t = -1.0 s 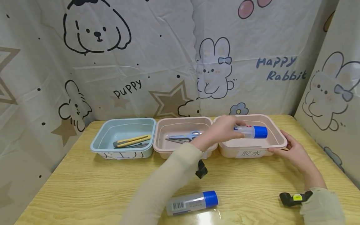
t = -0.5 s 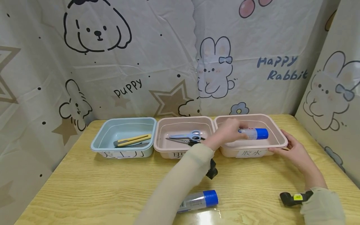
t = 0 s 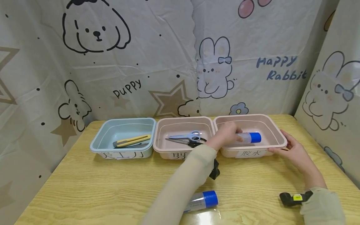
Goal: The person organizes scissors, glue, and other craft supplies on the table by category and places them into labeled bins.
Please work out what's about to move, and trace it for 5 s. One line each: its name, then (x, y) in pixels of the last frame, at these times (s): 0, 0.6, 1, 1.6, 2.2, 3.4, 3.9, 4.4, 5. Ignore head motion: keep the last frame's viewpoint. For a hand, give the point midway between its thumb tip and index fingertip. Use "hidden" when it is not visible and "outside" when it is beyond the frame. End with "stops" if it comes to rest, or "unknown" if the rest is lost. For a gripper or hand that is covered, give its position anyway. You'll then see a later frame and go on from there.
clear glue bottle with blue cap: (244, 137) (247, 145) stops
clear glue bottle with blue cap: (194, 202) (194, 202) (194, 202) (194, 202) (194, 202) (195, 190) (210, 170) (227, 151) (241, 138)
left hand: (241, 136) (238, 136) (233, 136) (214, 150) (198, 184) (195, 187) (205, 168) (221, 151) (233, 137)

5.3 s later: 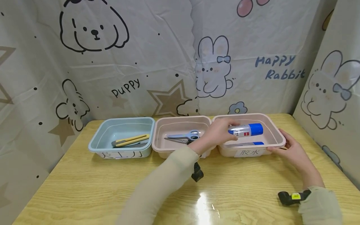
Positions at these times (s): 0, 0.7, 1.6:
clear glue bottle with blue cap: (244, 131) (243, 133) (245, 141)

